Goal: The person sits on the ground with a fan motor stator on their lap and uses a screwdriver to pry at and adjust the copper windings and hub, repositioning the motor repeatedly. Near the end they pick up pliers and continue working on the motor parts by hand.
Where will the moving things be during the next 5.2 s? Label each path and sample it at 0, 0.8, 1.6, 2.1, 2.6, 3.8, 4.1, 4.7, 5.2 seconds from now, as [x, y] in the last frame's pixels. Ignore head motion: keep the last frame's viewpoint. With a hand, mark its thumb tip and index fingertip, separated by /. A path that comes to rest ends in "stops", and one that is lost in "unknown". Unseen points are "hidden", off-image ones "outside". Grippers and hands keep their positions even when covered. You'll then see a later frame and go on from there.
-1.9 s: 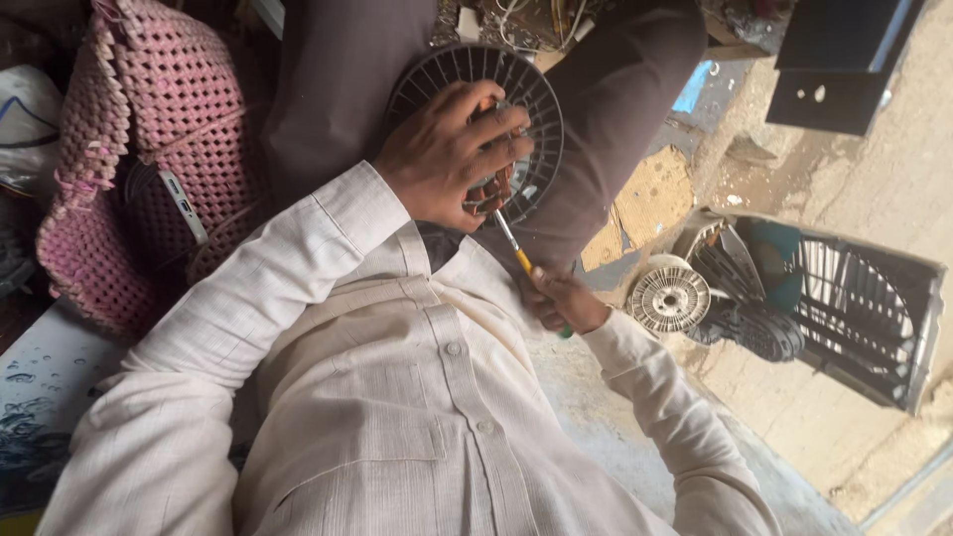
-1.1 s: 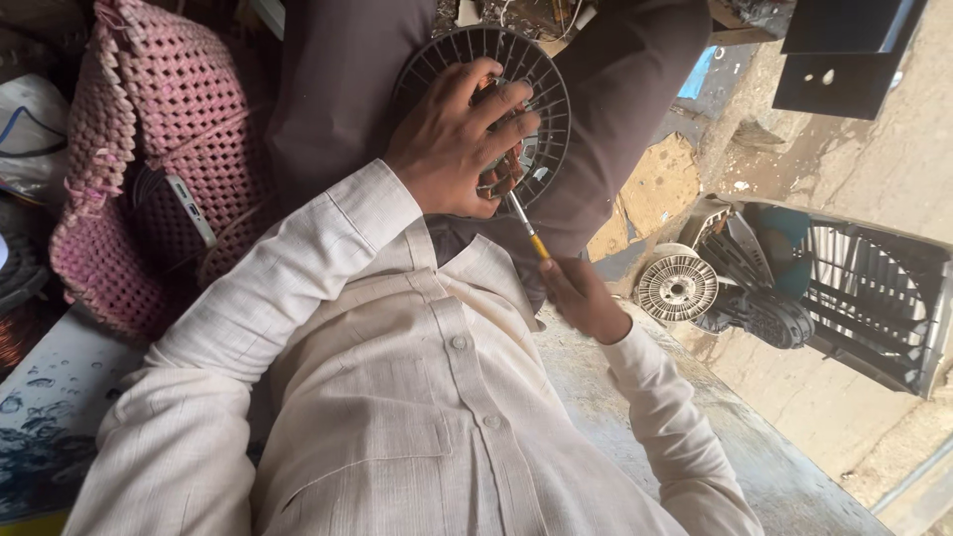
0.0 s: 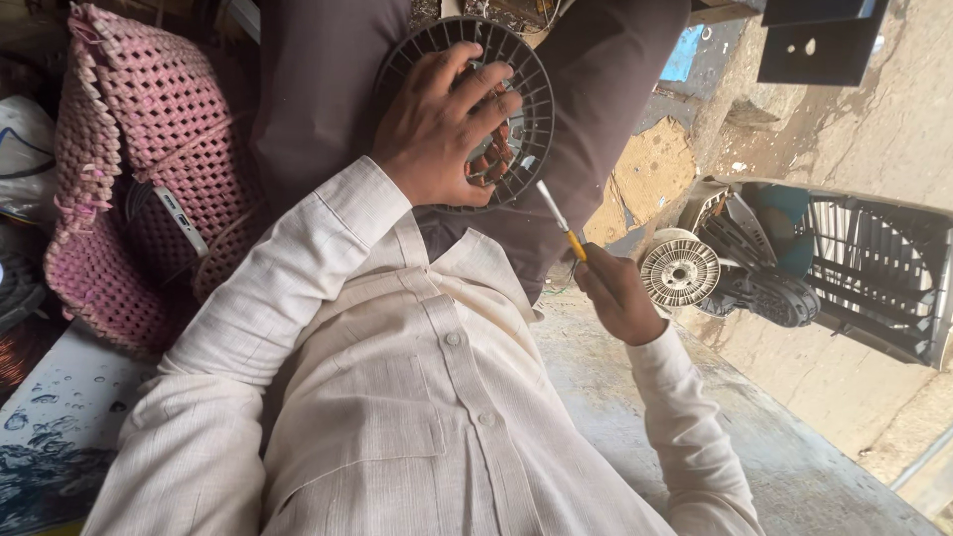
green and yellow screwdriver: [579, 252] [544, 234] [550, 244] [543, 245] [531, 231] [545, 236] [545, 239] [518, 231] [550, 222]
left hand: [479, 177]/[508, 106] [482, 178]/[510, 105] [489, 180]/[510, 110] [491, 173]/[510, 110] [487, 175]/[511, 103] [491, 173]/[521, 87] [493, 164]/[511, 73] stops
right hand: [577, 266]/[567, 264] [543, 246]/[551, 245] [547, 256]/[561, 253] [541, 258]/[554, 255] [526, 241]/[535, 232] [543, 242]/[543, 267] [553, 227]/[560, 260] [528, 200]/[516, 217] [553, 235]/[543, 228]

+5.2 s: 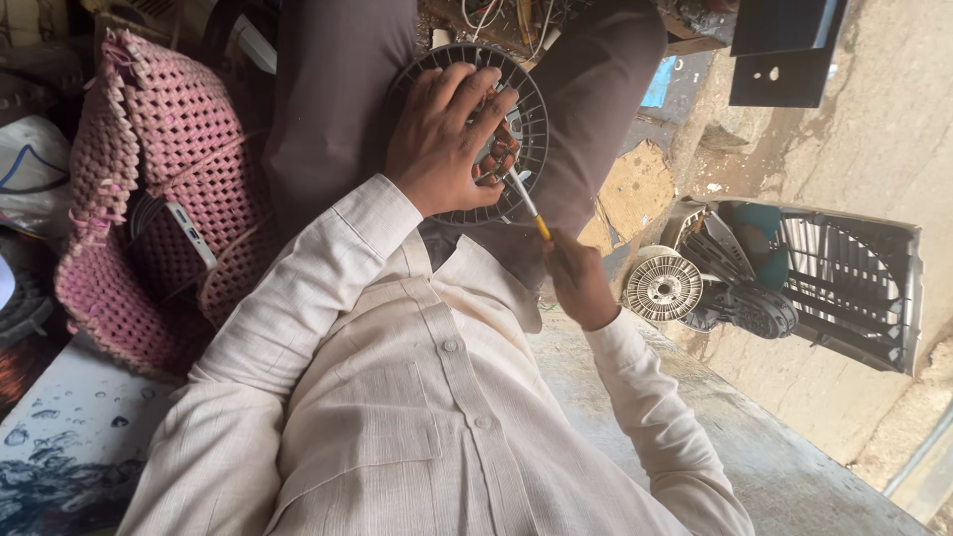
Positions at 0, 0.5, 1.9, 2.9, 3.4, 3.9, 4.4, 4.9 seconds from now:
left hand: [491, 181]/[511, 98] [489, 184]/[506, 101] [465, 200]/[507, 84] [476, 189]/[496, 82] [488, 207]/[537, 105] [484, 178]/[532, 109] [488, 175]/[532, 107] [489, 191]/[533, 124]
right hand: [548, 247]/[538, 241] [536, 235]/[523, 244] [540, 281]/[535, 235] [571, 251]/[554, 214] [551, 260]/[548, 211] [569, 282]/[565, 243] [548, 273]/[549, 235] [542, 258]/[543, 229]

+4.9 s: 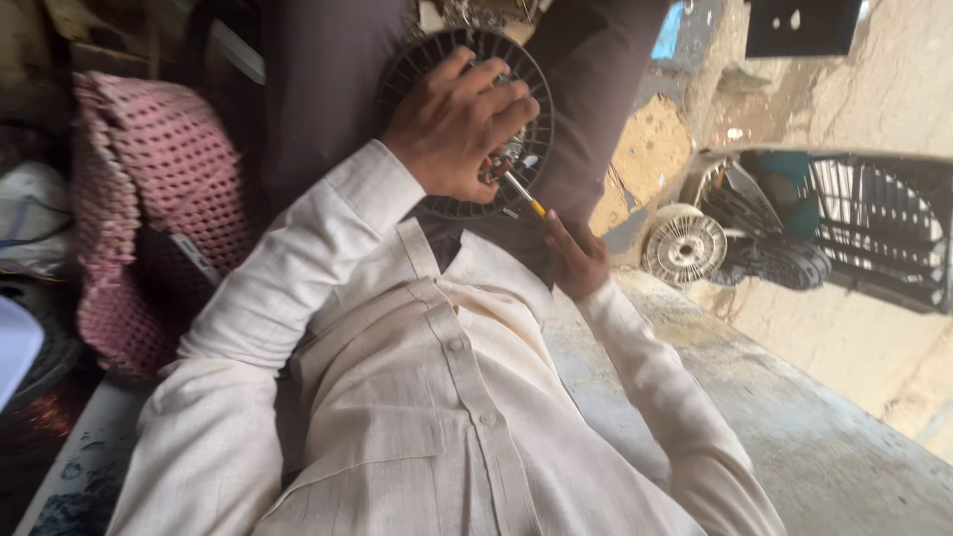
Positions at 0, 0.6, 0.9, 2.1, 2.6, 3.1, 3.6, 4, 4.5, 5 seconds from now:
green and yellow screwdriver: [542, 213] [546, 200] [547, 217] [534, 255] [544, 220] [562, 233] [552, 234] [556, 231] [549, 219] [517, 229]
left hand: [491, 182]/[530, 108] [488, 178]/[524, 109] [494, 168]/[523, 87] [489, 162]/[507, 71] [508, 168]/[532, 70] [520, 162]/[538, 56] [478, 177]/[535, 78] [476, 177]/[530, 84] [475, 179]/[532, 102] [474, 178]/[528, 99]
right hand: [553, 242]/[552, 213] [560, 216]/[554, 192] [560, 256]/[554, 213] [540, 258]/[503, 218] [561, 221]/[523, 195] [574, 235]/[537, 211] [562, 272]/[557, 226] [566, 268]/[563, 225] [559, 249]/[552, 203] [519, 249]/[519, 221]

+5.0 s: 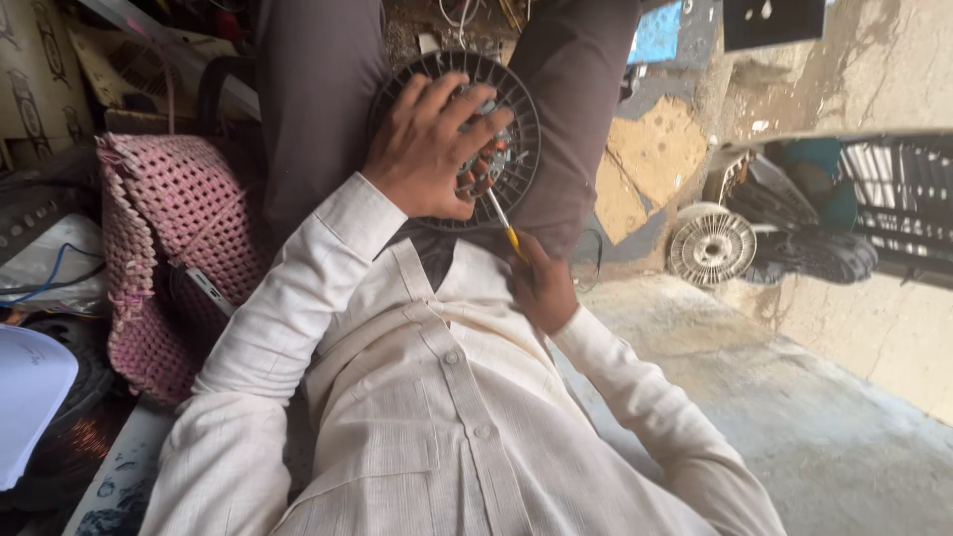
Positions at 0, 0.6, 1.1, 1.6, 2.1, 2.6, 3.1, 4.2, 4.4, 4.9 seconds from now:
fan motor stator with copper windings: [457, 147] [458, 139] [460, 139] [461, 133] [463, 129] [460, 133] [458, 135] [453, 128] [464, 129] [446, 181]
green and yellow screwdriver: [515, 241] [525, 212] [518, 221] [531, 245] [525, 235] [541, 227] [505, 220] [476, 230] [535, 230] [541, 255]
left hand: [464, 195]/[504, 116] [471, 180]/[500, 101] [473, 184]/[502, 97] [474, 172]/[489, 81] [488, 167]/[498, 63] [483, 170]/[499, 73] [481, 175]/[486, 67] [479, 179]/[480, 65] [496, 177]/[501, 67] [453, 69]/[454, 73]
right hand: [518, 260]/[516, 233] [525, 227]/[529, 210] [515, 269]/[520, 238] [561, 269]/[534, 270] [529, 266]/[524, 262] [549, 261]/[542, 248] [522, 237]/[508, 243] [476, 254]/[470, 252] [538, 263]/[526, 252] [557, 290]/[552, 265]

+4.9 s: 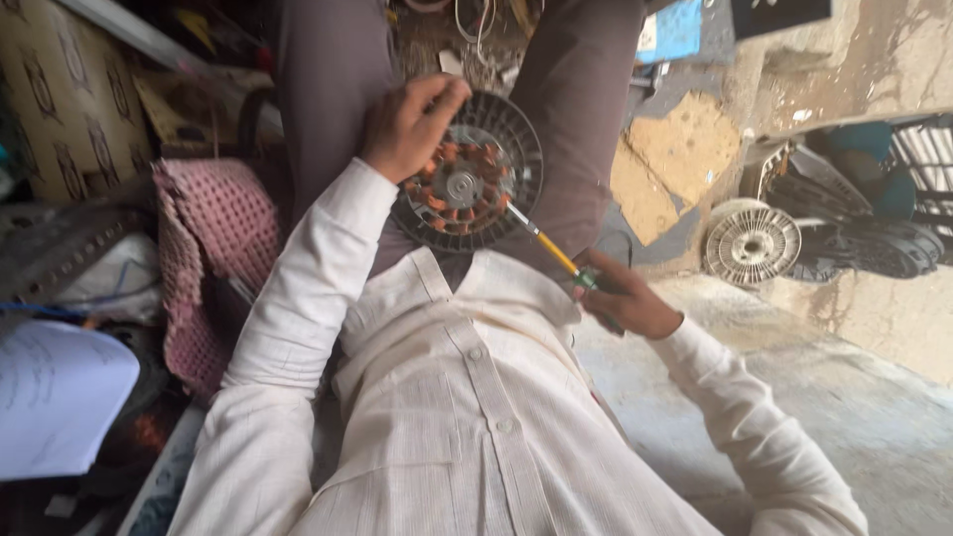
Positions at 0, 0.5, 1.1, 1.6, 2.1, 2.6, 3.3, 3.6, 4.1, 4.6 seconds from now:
fan motor stator with copper windings: [462, 188] [463, 179] [473, 173] [467, 164] [462, 157] [466, 162] [475, 166] [469, 167] [461, 171] [448, 158]
green and yellow screwdriver: [560, 256] [556, 269] [575, 260] [553, 255] [547, 265] [544, 250] [569, 224] [541, 226] [519, 260] [492, 254]
left hand: [462, 81]/[465, 84] [459, 230]/[487, 139] [480, 229]/[497, 126] [479, 210]/[492, 117] [482, 204]/[487, 108] [481, 207]/[485, 118] [486, 214]/[499, 123] [485, 215]/[496, 120] [475, 222]/[471, 119] [482, 206]/[436, 95]
right hand: [576, 289]/[571, 266] [574, 301]/[567, 273] [592, 281]/[575, 272] [561, 274]/[556, 265] [555, 291]/[545, 297] [546, 272]/[552, 260] [572, 250]/[580, 230] [547, 250]/[560, 246] [542, 264]/[540, 291] [512, 247]/[507, 270]

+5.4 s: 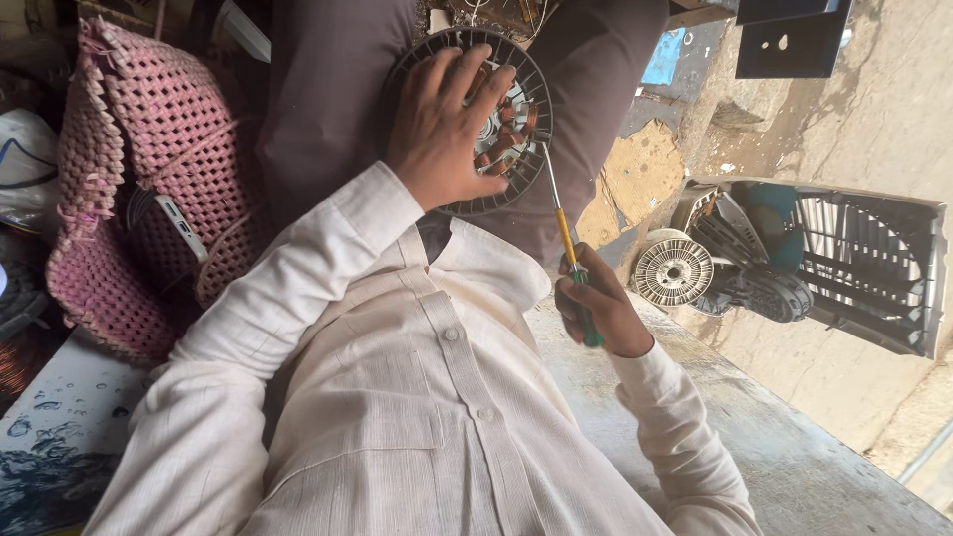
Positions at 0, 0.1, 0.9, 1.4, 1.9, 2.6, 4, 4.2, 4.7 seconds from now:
fan motor stator with copper windings: [478, 125] [480, 125] [476, 126] [475, 120] [478, 116] [472, 113] [477, 103] stops
green and yellow screwdriver: [567, 246] [552, 245] [550, 242] [539, 228] [531, 215] [527, 229] [510, 221] [503, 209] [530, 226]
left hand: [490, 181]/[506, 72] [475, 193]/[505, 78] [467, 184]/[501, 79] [469, 174]/[497, 70] [475, 168]/[501, 68] [470, 174]/[501, 68] [483, 162]/[491, 37] stops
right hand: [566, 279]/[557, 267] [559, 279]/[549, 264] [556, 275]/[556, 248] [538, 257]/[547, 227] [538, 255]/[540, 216] [539, 266]/[534, 221] [500, 271]/[520, 203] [491, 257]/[517, 198] [528, 278]/[537, 214]

